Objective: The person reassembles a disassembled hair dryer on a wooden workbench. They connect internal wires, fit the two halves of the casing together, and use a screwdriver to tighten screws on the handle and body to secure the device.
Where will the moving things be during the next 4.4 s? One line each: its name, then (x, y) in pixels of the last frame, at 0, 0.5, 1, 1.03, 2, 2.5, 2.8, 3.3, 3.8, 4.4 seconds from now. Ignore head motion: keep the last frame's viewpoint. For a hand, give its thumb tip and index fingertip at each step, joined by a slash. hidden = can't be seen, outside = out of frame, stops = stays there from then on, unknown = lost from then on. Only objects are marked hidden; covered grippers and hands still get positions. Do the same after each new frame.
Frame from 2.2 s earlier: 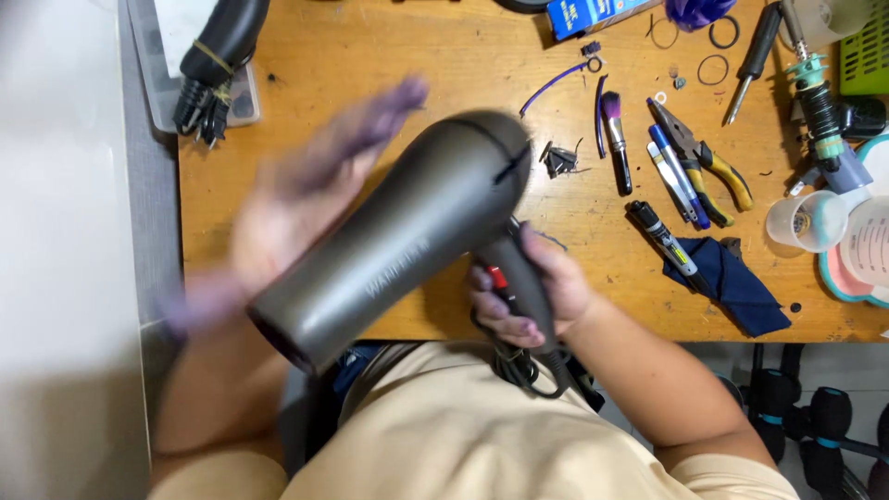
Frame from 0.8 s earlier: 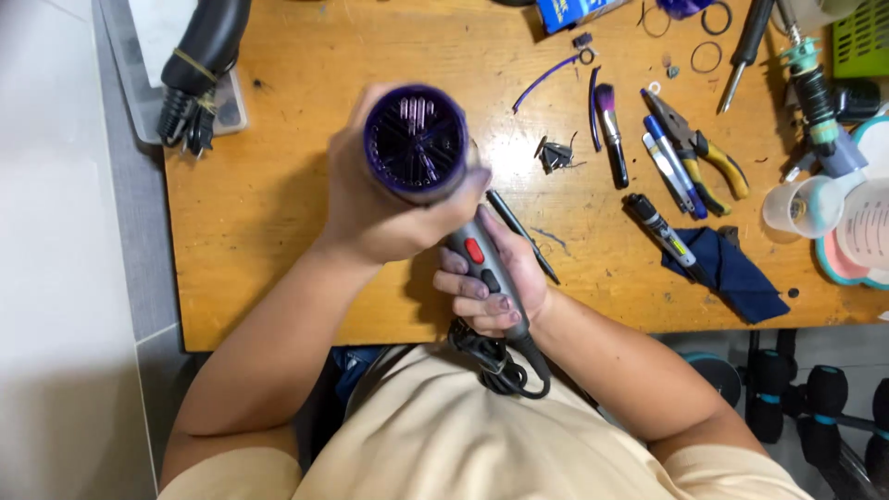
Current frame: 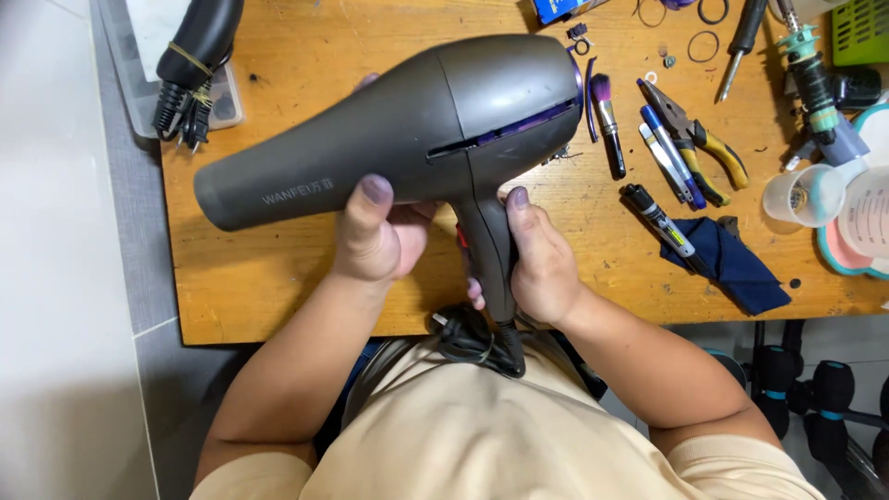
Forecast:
gray hair dryer: (438, 132) (464, 127) (425, 128) (398, 117) (422, 53) (387, 48) (401, 57) (397, 74) (407, 73) (382, 86)
slim gray precision screwdriver: hidden hidden (501, 196) (501, 195) (680, 122) (591, 138) (552, 176) (574, 146) (568, 204) (554, 212)
clump of dark screws: (561, 153) (561, 153) (561, 153) (561, 153) (561, 153) (561, 153) (544, 138) stops
left hand: (382, 183)/(388, 121) (418, 228)/(435, 179) (502, 239)/(500, 201) (487, 235)/(484, 202) (440, 146)/(470, 123) (420, 132)/(446, 103) (429, 135)/(455, 119) (425, 133)/(459, 166) (431, 105)/(486, 152) (450, 116)/(449, 81)
right hand: (518, 185)/(467, 248) (553, 203)/(483, 248) (541, 225)/(494, 220) (534, 223)/(504, 213) (696, 115)/(670, 118) (576, 159)/(588, 148) (550, 180)/(567, 167) (565, 153)/(575, 142) (504, 206)/(545, 224) (495, 205)/(533, 224)

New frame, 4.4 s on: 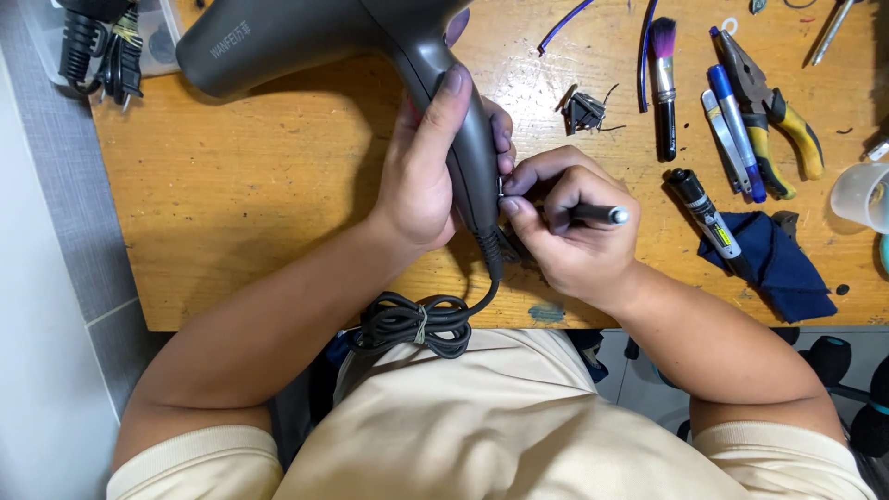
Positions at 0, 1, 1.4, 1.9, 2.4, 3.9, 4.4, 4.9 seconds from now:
gray hair dryer: (368, 28) (366, 37) (369, 39) (369, 40) (410, 42) (385, 47) (412, 60) (417, 63)
slim gray precision screwdriver: (586, 214) (579, 178) (555, 166) (578, 164) (584, 165) (666, 134) (661, 135) (593, 147)
small silver screw: (501, 189) (494, 181) (494, 177) (491, 189) (500, 190) hidden (523, 221) (524, 223)
left hand: (460, 80)/(462, 20) (462, 76)/(468, 35) (469, 84)/(472, 42) (463, 81)/(468, 40) (502, 95)/(494, 85) (478, 89)/(485, 121) (451, 67)/(454, 68) (476, 86)/(458, 62)
right hand: (511, 201)/(558, 229) (498, 195)/(548, 205) (499, 186)/(542, 184) (497, 197)/(549, 197) (501, 201)/(562, 197) (655, 134)/(604, 170) (671, 124)/(610, 138) (578, 129)/(584, 170)

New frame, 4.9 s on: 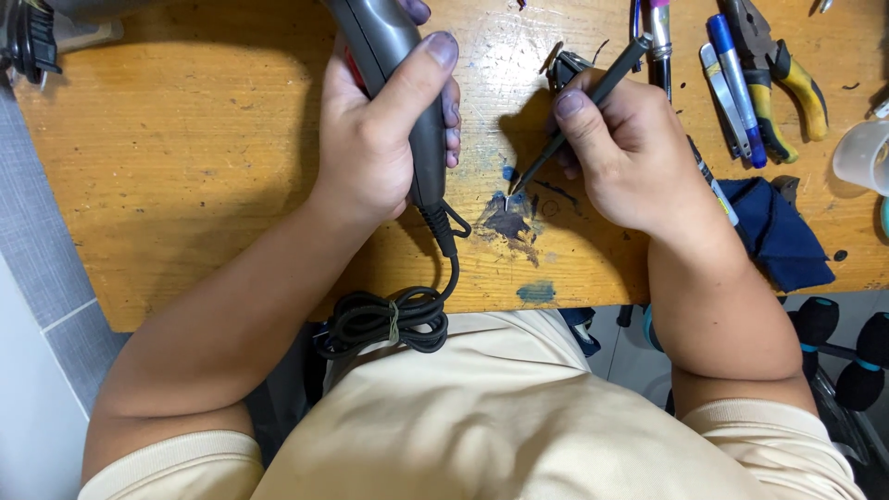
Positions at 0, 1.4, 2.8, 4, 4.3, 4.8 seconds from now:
gray hair dryer: (375, 21) outside outside outside outside outside
slim gray precision screwdriver: (581, 114) (671, 101) (602, 200) (581, 136) (569, 141) (564, 146)
small silver screw: (507, 201) (512, 126) (454, 171) (445, 160) (438, 158) hidden
left hand: (445, 46)/(425, 19) (501, 120)/(474, 63) (451, 65)/(429, 28) (450, 61)/(421, 33) (445, 60)/(415, 32) (435, 62)/(404, 33)
right hand: (564, 94)/(572, 140) (722, 88)/(645, 87) (604, 214)/(569, 176) (616, 134)/(623, 106) (602, 152)/(599, 113) (592, 137)/(603, 145)

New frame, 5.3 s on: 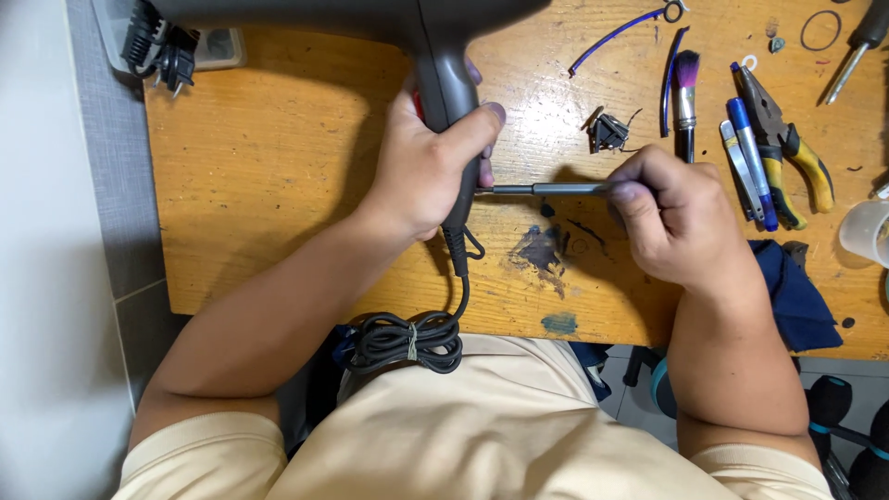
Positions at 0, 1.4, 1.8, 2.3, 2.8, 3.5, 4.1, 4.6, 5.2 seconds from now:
gray hair dryer: (410, 17) (414, 18) (413, 19) (419, 18) (417, 22) (409, 5) (422, 9) (423, 13) (428, 16)
slim gray precision screwdriver: (594, 189) (588, 188) (587, 187) (586, 190) (582, 192) (714, 137) (658, 144) (637, 140) (666, 133)
left hand: (499, 111)/(475, 86) (499, 112)/(475, 85) (498, 112)/(475, 86) (502, 116)/(480, 89) (511, 127)/(488, 100) (500, 123)/(478, 84) (505, 126)/(487, 93) stops
right hand: (619, 188)/(618, 193) (608, 193)/(613, 186) (605, 195)/(614, 186) (604, 189)/(628, 216) (601, 183)/(651, 219) (755, 148)/(736, 128) (623, 157)/(648, 130) (624, 146)/(631, 132) (646, 153)/(656, 102)

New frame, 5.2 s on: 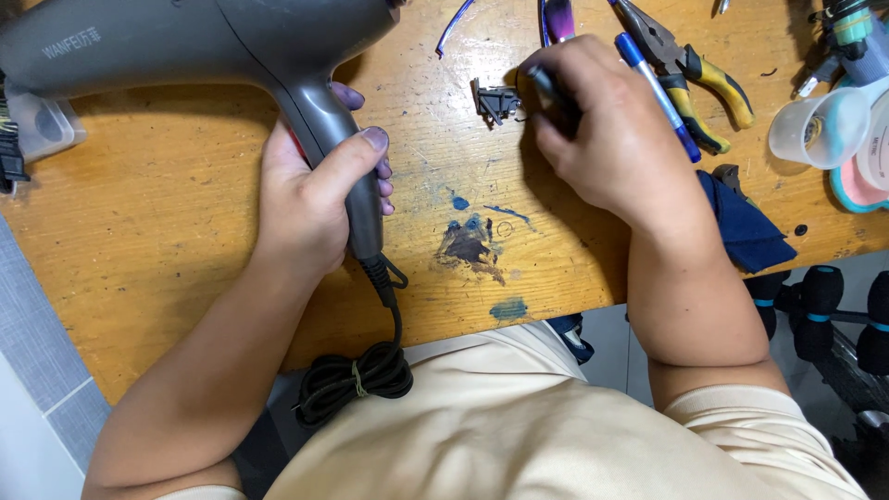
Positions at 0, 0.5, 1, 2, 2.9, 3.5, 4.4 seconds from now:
gray hair dryer: (243, 42) (252, 42) (259, 46) (267, 43) (295, 44) (348, 55) (390, 74)
slim gray precision screwdriver: (553, 94) (529, 105) (506, 113) (533, 105) (557, 91) (510, 147) (498, 152)
small silver screw: hidden hidden hidden hidden (518, 93) (462, 148) hidden
clump of dark screws: (496, 101) (477, 100) (477, 106) (481, 122) (473, 102) (473, 102) hidden
black marker pen: hidden hidden hidden (597, 215) (588, 223) (631, 258) (631, 258)
left hand: (378, 137)/(357, 104) (383, 137)/(362, 107) (384, 138)/(365, 111) (386, 136)/(369, 111) (349, 125)/(404, 105) (382, 147)/(414, 146) (469, 209)/(442, 162)
right hand: (541, 119)/(532, 65) (513, 120)/(508, 92) (497, 130)/(486, 92) (507, 123)/(503, 83) (528, 97)/(527, 87) (471, 154)/(461, 136) (456, 156)/(463, 159)

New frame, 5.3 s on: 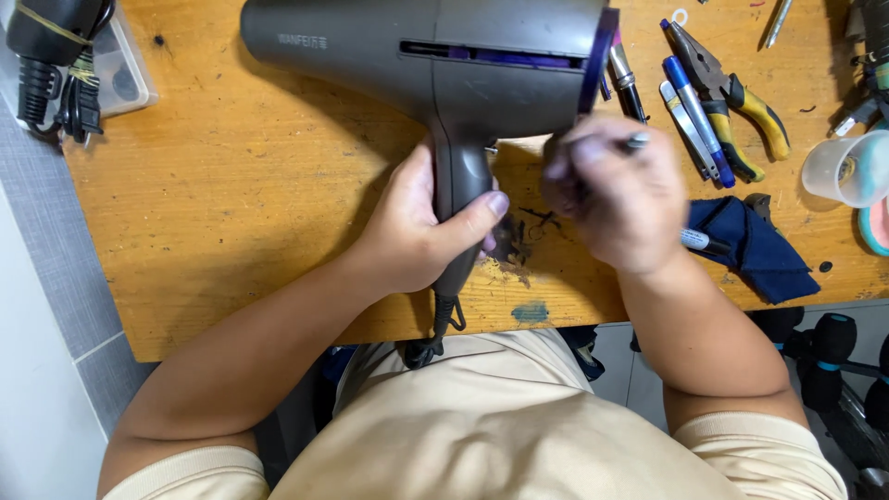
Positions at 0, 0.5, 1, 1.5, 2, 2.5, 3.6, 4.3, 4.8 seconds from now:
gray hair dryer: (444, 67) (411, 64) (408, 64) (411, 63) (410, 64) (409, 64) (405, 55) (397, 114) (376, 112)
slim gray precision screwdriver: (611, 156) (635, 145) (610, 148) (606, 148) (608, 151) (601, 178) (601, 158) (607, 235) (597, 255)
small silver screw: (492, 150) (466, 147) (466, 147) (469, 146) (469, 144) (468, 146) (467, 142) hidden hidden
left hand: (500, 203)/(473, 177) (476, 197)/(467, 179) (476, 198)/(468, 175) (477, 197)/(467, 171) (478, 196)/(466, 172) (479, 195)/(466, 166) (480, 191)/(451, 178) (480, 258)/(452, 252) (461, 295)/(402, 281)
right hand: (582, 143)/(557, 177) (755, 117)/(653, 129) (721, 129)/(628, 135) (712, 135)/(626, 135) (706, 142)/(630, 139) (679, 196)/(618, 163) (629, 171)/(682, 143) (649, 254)/(674, 238) (651, 283)/(650, 247)

